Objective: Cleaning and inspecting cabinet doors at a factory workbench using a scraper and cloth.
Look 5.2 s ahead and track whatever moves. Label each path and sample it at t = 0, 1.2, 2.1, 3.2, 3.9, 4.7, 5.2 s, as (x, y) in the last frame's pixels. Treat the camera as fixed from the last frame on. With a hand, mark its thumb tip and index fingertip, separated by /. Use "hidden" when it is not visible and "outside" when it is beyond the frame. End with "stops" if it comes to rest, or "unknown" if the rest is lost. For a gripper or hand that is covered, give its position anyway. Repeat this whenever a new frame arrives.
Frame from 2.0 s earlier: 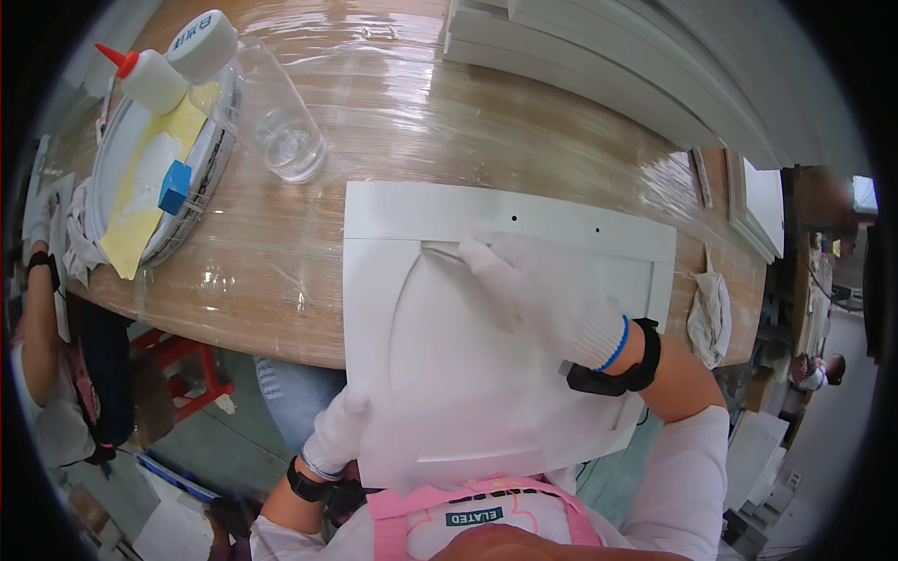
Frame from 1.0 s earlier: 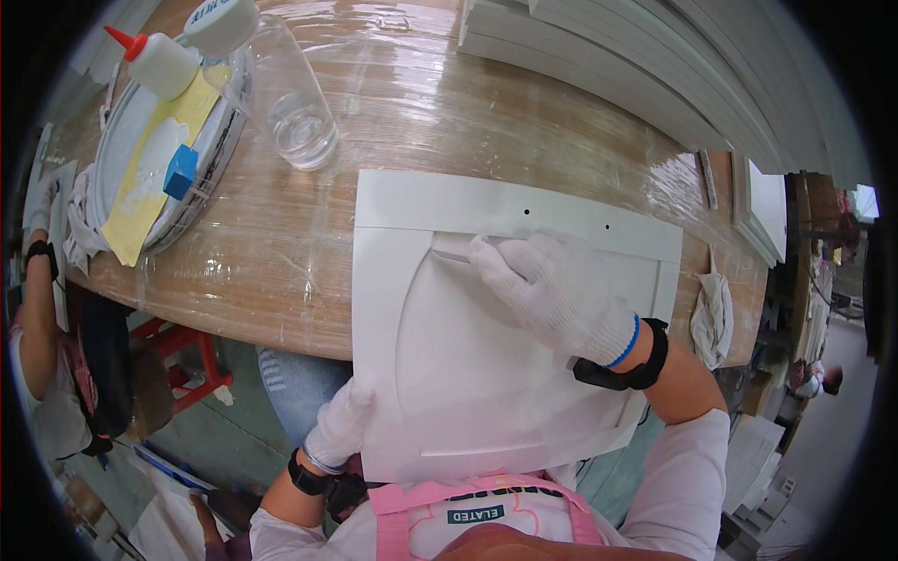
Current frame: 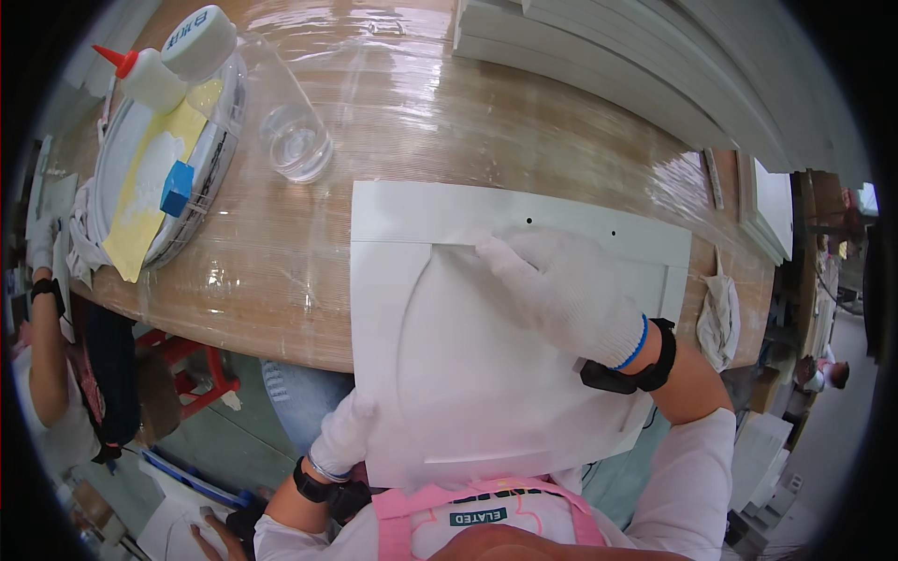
white cabinet door: (508, 337) (503, 325) (503, 322) (500, 320) (500, 318) (507, 325) (508, 322)
flat metal scraper blade: (460, 247) (662, 297) (659, 291) (660, 292) (638, 294) (696, 344) (659, 423)
left hand: (365, 399)/(393, 376) (336, 369)/(362, 352) (343, 365)/(375, 353) (345, 364)/(373, 349) (342, 363)/(372, 349) (317, 408)/(326, 387) (325, 411)/(340, 392)
right hand: (493, 252)/(500, 268) (651, 308)/(654, 313) (646, 297)/(648, 301) (646, 298)/(648, 297) (629, 311)/(629, 293) (689, 363)/(679, 358) (655, 435)/(656, 423)

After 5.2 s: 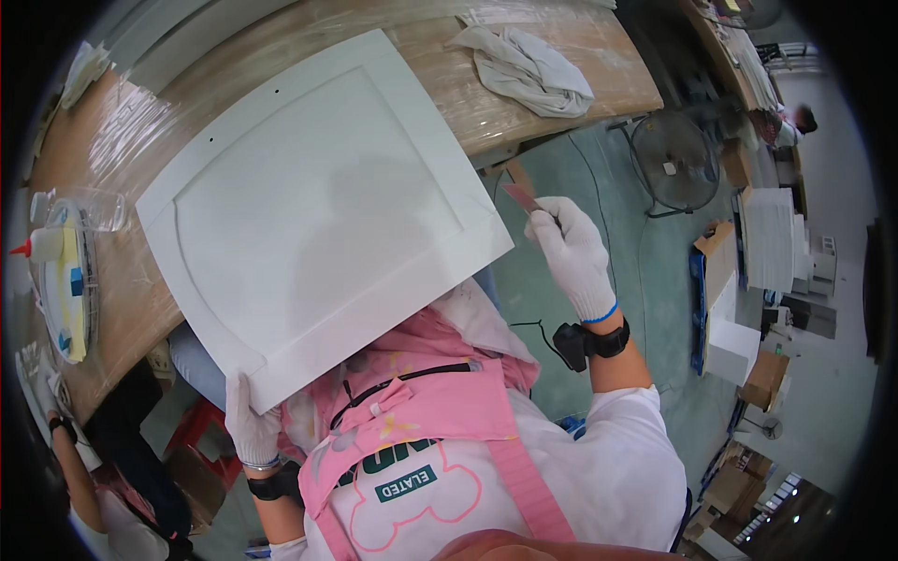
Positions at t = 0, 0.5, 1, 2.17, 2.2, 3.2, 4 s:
white cabinet door: (323, 217) (314, 211) (305, 206) (292, 152) (290, 148) (301, 143) (301, 143)
flat metal scraper blade: (525, 201) (460, 240) (353, 304) (168, 212) (157, 213) (128, 220) (128, 220)
left hand: (230, 377)/(240, 358) (227, 378)/(254, 350) (249, 384)/(261, 353) (237, 337)/(255, 301) (236, 337)/(252, 301) (127, 388)/(116, 355) (94, 193)/(60, 223)
right hand: (536, 217)/(532, 205) (491, 248)/(481, 227) (399, 291)/(380, 281) (205, 188)/(210, 185) (193, 187)/(198, 185) (182, 137)/(187, 120) (521, 22)/(546, 2)

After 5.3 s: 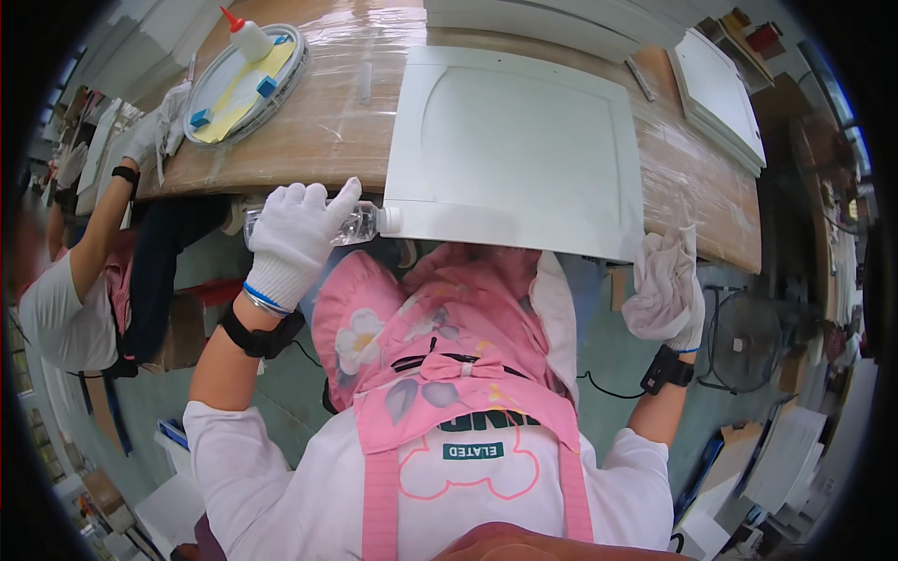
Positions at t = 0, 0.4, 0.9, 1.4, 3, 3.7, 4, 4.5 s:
white cabinet door: (516, 144) (516, 144) (516, 144) (516, 144) (516, 144) (525, 124) (526, 119) (523, 117)
white wiping cloth: (659, 285) (656, 300) (646, 298) (627, 290) (538, 263) (416, 180) (410, 183) (390, 164)
clear plastic bottle with white cap: (334, 223) (384, 217) (333, 203) (333, 224) (314, 71) stops
left hand: (330, 221)/(349, 180) (381, 211)/(409, 177) (330, 203)/(343, 157) (350, 211)/(355, 181) (327, 141)/(306, 123) (401, 206)/(422, 217) (411, 207)/(427, 222) (407, 205)/(422, 224)
right hand: (679, 257)/(671, 231) (679, 272)/(670, 239) (670, 264)/(647, 246) (618, 282)/(618, 245) (541, 244)/(529, 237) (435, 217)/(431, 205) (446, 210)/(451, 204) (428, 200)/(430, 190)

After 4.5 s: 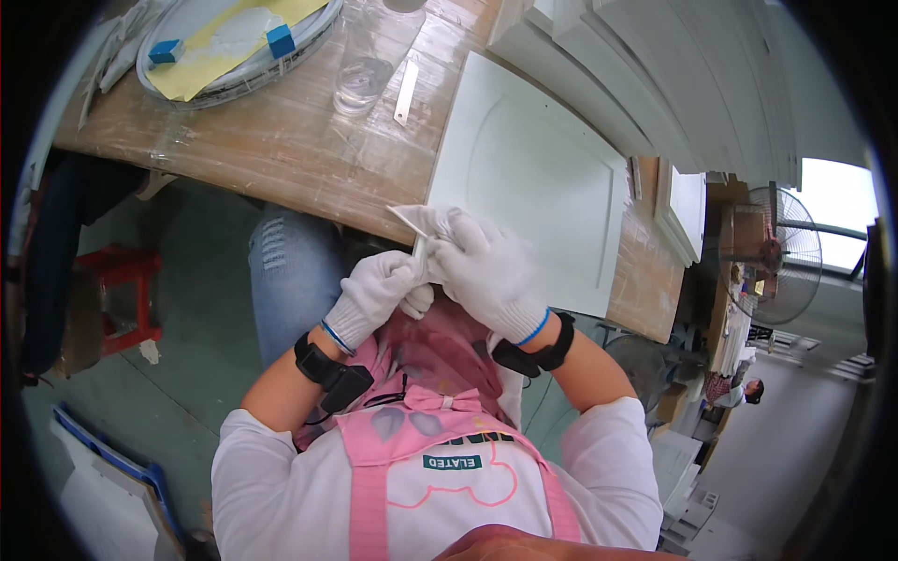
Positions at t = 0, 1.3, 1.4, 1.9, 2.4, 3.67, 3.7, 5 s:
white wiping cloth: (435, 231) (426, 272) (411, 252) (452, 251) (453, 235) (431, 201) (432, 176) (460, 208)
left hand: (414, 261)/(421, 282) (416, 267)/(425, 263) (409, 277)/(420, 265) (413, 259)/(419, 277) stops
right hand: (443, 266)/(446, 254) (443, 300)/(434, 286) (436, 293)/(430, 274) (477, 277)/(466, 248) (461, 249)/(466, 240) (434, 243)/(436, 234) (432, 241)/(433, 230) (468, 226)/(463, 208)

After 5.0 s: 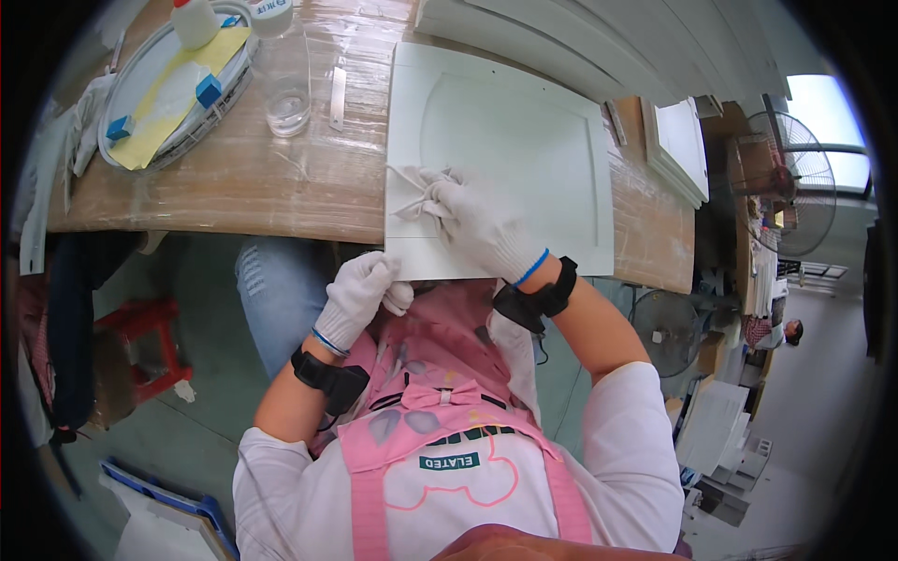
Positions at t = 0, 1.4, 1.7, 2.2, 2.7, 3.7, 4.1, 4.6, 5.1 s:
white cabinet door: (502, 158) (493, 170) (495, 179) (493, 179) (494, 179) (487, 174) (491, 178) stops
white wiping cloth: (420, 195) (429, 166) (603, 251) (618, 282) (615, 282) (621, 287) (635, 275) (610, 297) (609, 298)
left hand: (390, 257)/(399, 275) (373, 260)/(387, 274) (369, 248)/(391, 256) (360, 244)/(378, 258) (361, 243)/(380, 253) (351, 241)/(371, 252) (357, 243)/(379, 251) stops
right hand: (431, 212)/(423, 195) (404, 191)/(392, 171) (580, 260)/(574, 245) (600, 271)/(602, 263) (599, 269)/(605, 256) (601, 265)/(598, 248) (625, 276)/(622, 268) (598, 269)/(598, 267) (597, 269)/(599, 266)

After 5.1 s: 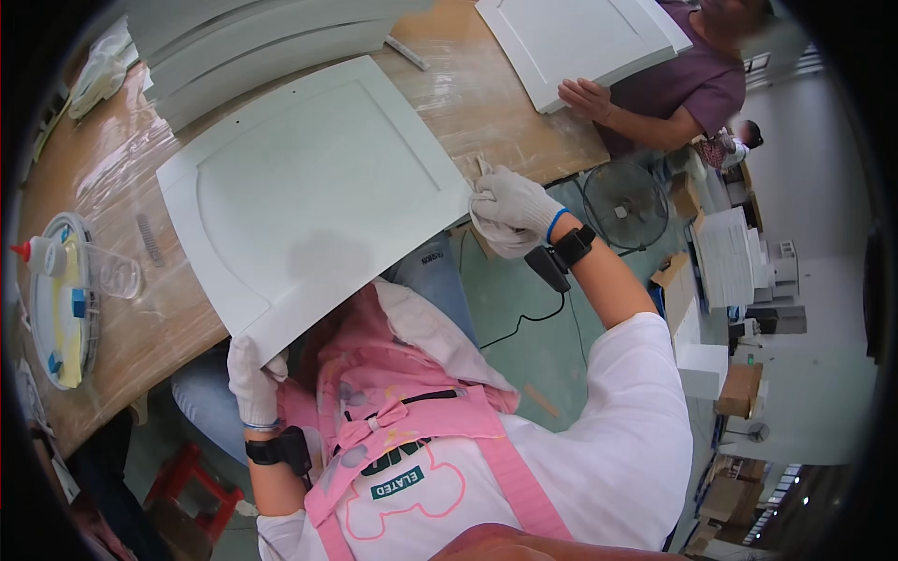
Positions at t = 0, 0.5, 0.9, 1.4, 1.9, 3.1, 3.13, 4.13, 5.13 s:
white cabinet door: (312, 196) (309, 198) (309, 198) (309, 196) (311, 197) (299, 177) (288, 181) (278, 186) (285, 187)
flat metal scraper blade: (149, 238) (149, 238) (149, 238) (149, 238) (149, 238) (155, 186) (152, 192) hidden hidden
white wiping cloth: (494, 229) (495, 227) (496, 230) (515, 175) (503, 229) (483, 112) stops
left hand: (235, 337)/(262, 325) (235, 338)/(260, 323) (235, 336)/(262, 317) (237, 334)/(266, 323) (239, 330)/(268, 324) (267, 310)/(289, 316) (268, 307)/(290, 313) (274, 306)/(294, 311) (271, 325)/(293, 333)
right hand: (474, 204)/(480, 198) (477, 205)/(481, 195) (474, 203)/(479, 193) (506, 183)/(504, 178) (479, 202)/(491, 194) (167, 237)/(174, 215) (160, 239)/(169, 216) (171, 208)/(169, 201) (156, 194)/(159, 187)

